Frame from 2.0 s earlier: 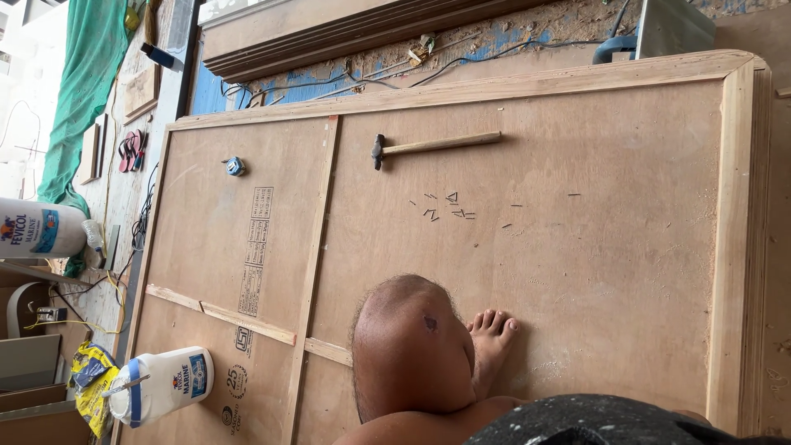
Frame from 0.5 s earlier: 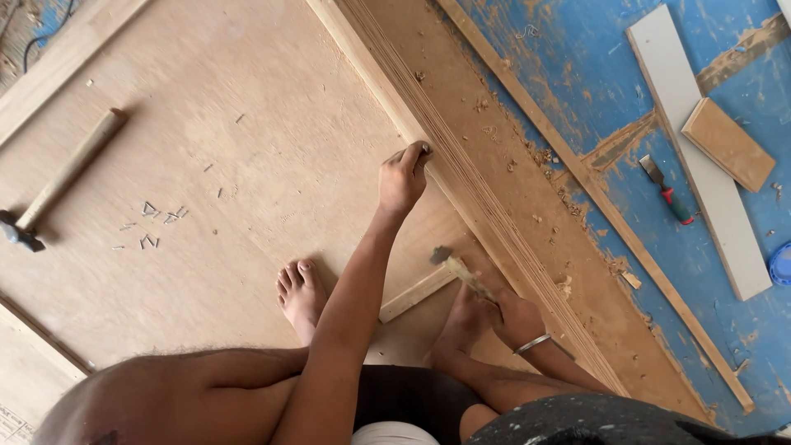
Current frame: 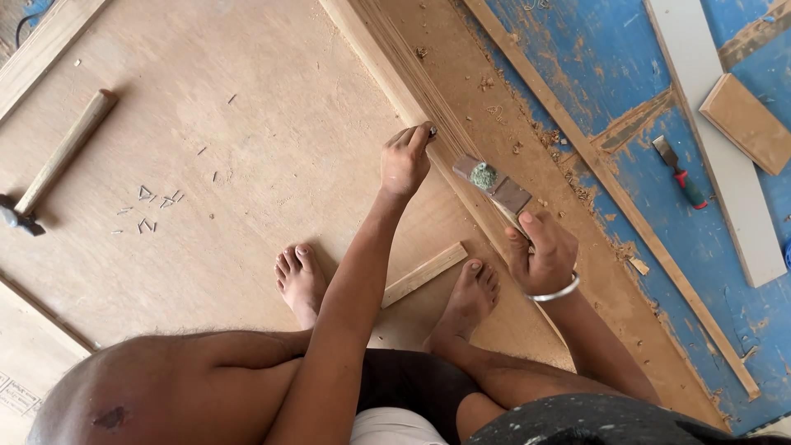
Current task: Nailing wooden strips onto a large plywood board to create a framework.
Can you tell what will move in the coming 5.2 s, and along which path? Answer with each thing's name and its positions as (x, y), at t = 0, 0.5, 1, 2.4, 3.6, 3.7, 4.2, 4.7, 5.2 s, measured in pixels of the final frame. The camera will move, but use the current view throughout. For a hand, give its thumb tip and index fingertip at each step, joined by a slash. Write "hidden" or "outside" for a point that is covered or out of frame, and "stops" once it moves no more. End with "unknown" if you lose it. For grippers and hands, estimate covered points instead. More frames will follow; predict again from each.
square-headed hammer with pale wrapped handle: (509, 215) (495, 196) (503, 209) (468, 222) (458, 79) (431, 75) (415, 74) (425, 97) (391, 176)
small metal nail punch: (430, 132) (433, 138) (436, 142) (374, 44) (385, 64) (385, 65) (381, 68) (382, 62) (245, 8)
left hand: (427, 133)/(429, 125) (425, 137)/(431, 129) (422, 143)/(434, 131) (374, 46)/(376, 42) (378, 69)/(382, 56) (376, 72)/(380, 56) (380, 70)/(379, 60) (375, 66)/(379, 56) (263, 15)/(264, 1)
right hand: (506, 228)/(522, 211) (495, 210)/(499, 197) (500, 221)/(497, 209) (475, 239)/(472, 210) (457, 118)/(463, 88) (446, 113)/(443, 84) (443, 110)/(429, 80) (445, 139)/(436, 111) (376, 231)/(401, 186)

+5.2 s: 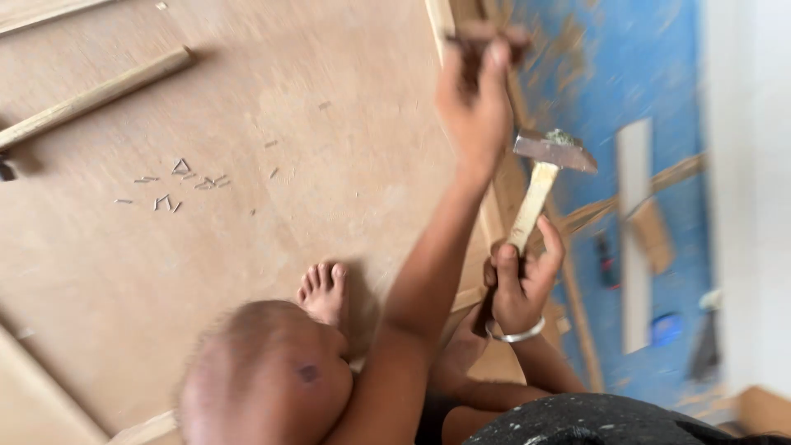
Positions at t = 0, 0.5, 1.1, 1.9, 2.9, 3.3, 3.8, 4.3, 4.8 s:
square-headed hammer with pale wrapped handle: (531, 210) (443, 170) (539, 65) (557, 88) (602, 9) (548, 14) (561, 29) (595, 26) outside
small metal nail punch: (476, 42) (381, 86) (428, 58) (463, 18) (461, 24) (459, 27) (461, 27) outside outside
left hand: (493, 55)/(494, 44) (400, 85)/(400, 80) (436, 61)/(435, 55) (462, 25)/(461, 18) (447, 32)/(457, 18) (447, 34)/(455, 21) (446, 32)/(458, 19) outside outside
right hand: (504, 251)/(534, 219) (448, 223)/(469, 185) (536, 106)/(554, 71) (549, 118)/(561, 89) (586, 51)/(615, 18) (556, 59)/(573, 23) (553, 65)/(569, 33) (606, 60)/(620, 27) (567, 9)/outside

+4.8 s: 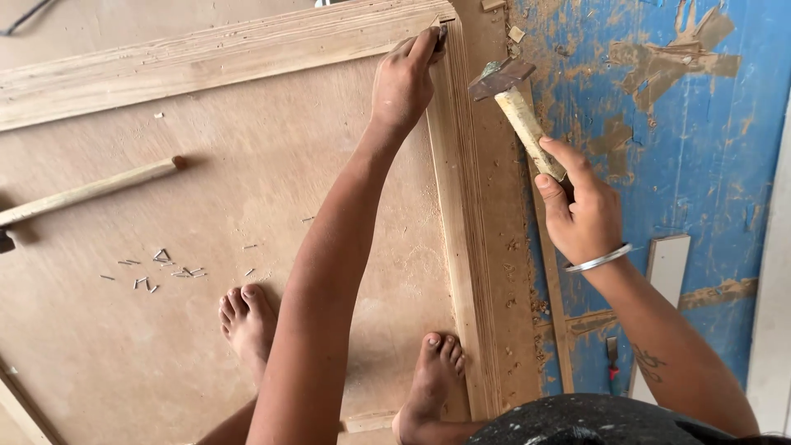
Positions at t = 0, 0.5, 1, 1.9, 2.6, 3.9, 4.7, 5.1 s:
square-headed hammer with pale wrapped handle: (529, 133) (536, 93) (563, 85) (535, 90) (496, 41) (451, 104) (346, 47) (353, 69)
small metal nail punch: (440, 37) (439, 35) (440, 39) outside (415, 10) (300, 19) (309, 28) (304, 31)
left hand: (434, 47)/(435, 30) (427, 47)/(432, 29) (424, 46)/(432, 29) outside/(376, 2) (396, 24)/outside (298, 31)/(305, 27) (304, 37)/(303, 20) (299, 42)/(302, 26)
right hand: (541, 173)/(552, 139) (543, 141)/(560, 110) (545, 133)/(566, 108) (535, 132)/(550, 96) (514, 96)/(526, 60) (476, 145)/(473, 107) (389, 94)/(362, 59) (403, 107)/(366, 70)

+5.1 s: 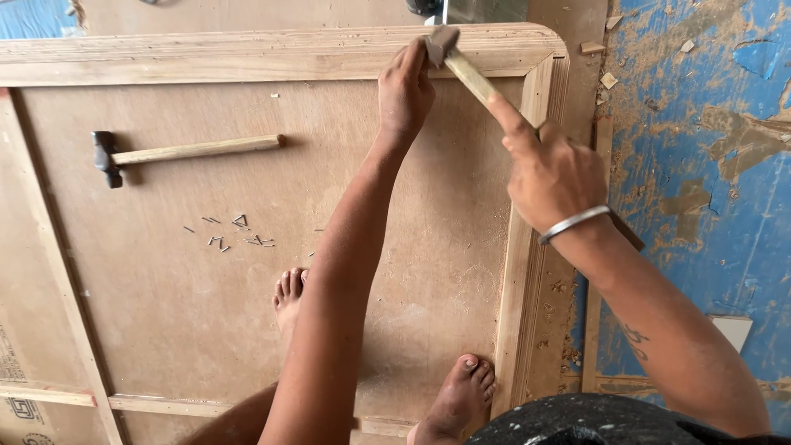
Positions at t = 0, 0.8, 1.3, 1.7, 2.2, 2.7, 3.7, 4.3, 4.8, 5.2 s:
square-headed hammer with pale wrapped handle: (482, 91) (498, 247) (468, 226) (363, 165) (325, 112) (325, 110) (328, 191) (258, 159) (149, 103) (189, 100)
small metal nail punch: (426, 49) (224, 195) (320, 60) (326, 57) (318, 58) (321, 60) (211, 67) (210, 70) (217, 66) (209, 69)
left hand: (419, 58)/(427, 44) (241, 210)/(241, 200) (319, 66)/(321, 56) (320, 70)/(323, 61) (316, 69)/(318, 61) (315, 73)/(316, 63) (214, 73)/(211, 71) (211, 79)/(207, 69) stops
right hand: (516, 134)/(496, 95) (515, 266)/(481, 232) (494, 258)/(471, 223) (379, 207)/(371, 157) (349, 140)/(325, 101) (345, 151)/(328, 104) (333, 217)/(333, 181) (272, 186)/(257, 146) (185, 143)/(142, 105) (227, 141)/(184, 102)

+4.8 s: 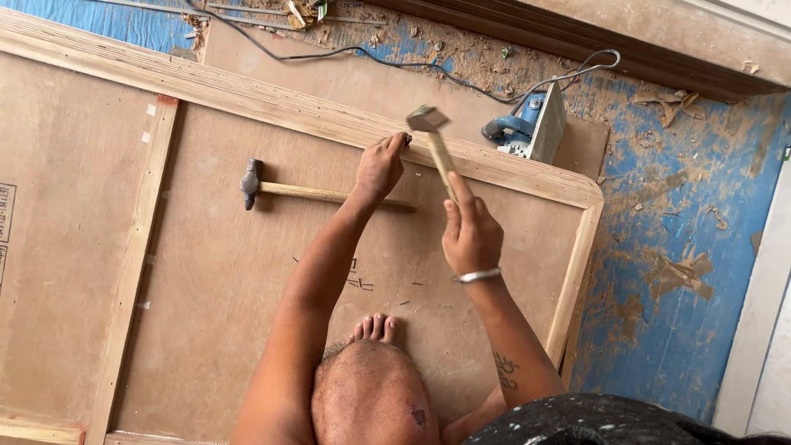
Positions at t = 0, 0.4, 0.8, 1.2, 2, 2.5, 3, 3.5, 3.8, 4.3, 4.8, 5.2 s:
square-headed hammer with pale wrapped handle: (446, 171) (444, 170) (445, 204) (448, 232) (394, 157) (354, 122) (343, 138) (372, 166) (414, 226) (365, 232) (343, 219) (340, 190)
small metal nail punch: (407, 138) (403, 140) (375, 126) (304, 125) (314, 117) (314, 116) (315, 119) (304, 117) (266, 133) (148, 201) (193, 99) (201, 93)
dark ball-peen hammer with wooden handle: (328, 195) (328, 195) (328, 195) (328, 195) (328, 195) (328, 195) (328, 195) (328, 195) (330, 202) (327, 223) stops
left hand: (396, 148)/(403, 140) (395, 150)/(402, 141) (372, 131)/(379, 128) (311, 122)/(309, 123) (314, 120)/(312, 120) (314, 121)/(311, 120) (313, 123)/(312, 120) (307, 120)/(305, 117) (275, 132)/(270, 132) (162, 199)/(155, 200) (197, 102)/(199, 99) (210, 99)/(201, 97)
right hand: (448, 200)/(455, 173) (451, 202)/(453, 173) (455, 232)/(455, 199) (454, 255)/(452, 227) (402, 192)/(401, 164) (363, 161)/(360, 133) (362, 158)/(348, 129) (390, 196)/(379, 162) (430, 246)/(414, 219) (390, 244)/(365, 225) (365, 225)/(344, 216) (363, 209)/(346, 189)

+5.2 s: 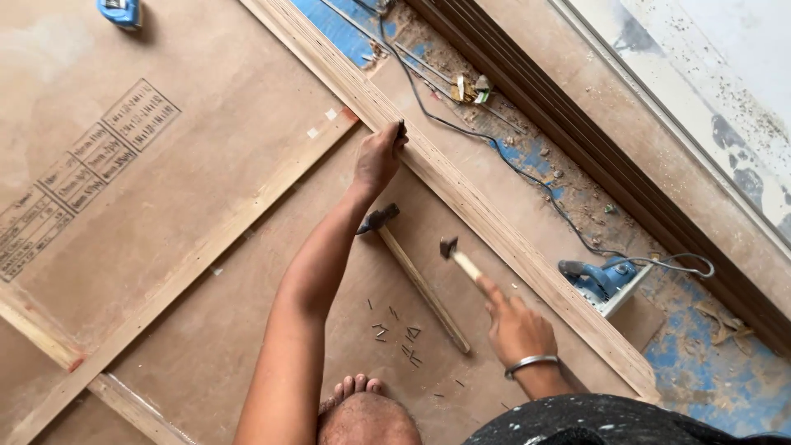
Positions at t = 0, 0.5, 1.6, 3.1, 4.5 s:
square-headed hammer with pale wrapped handle: (477, 278) (462, 185) (464, 143) (461, 202) outside
small metal nail punch: (400, 131) (407, 131) (406, 137) (402, 168) hidden
left hand: (404, 139)/(399, 134) (408, 136)/(403, 134) (405, 138)/(403, 139) (403, 173)/(405, 161) outside
right hand: (492, 309)/(482, 280) (468, 219)/(475, 186) (458, 179)/(465, 148) (482, 225)/(463, 201) outside

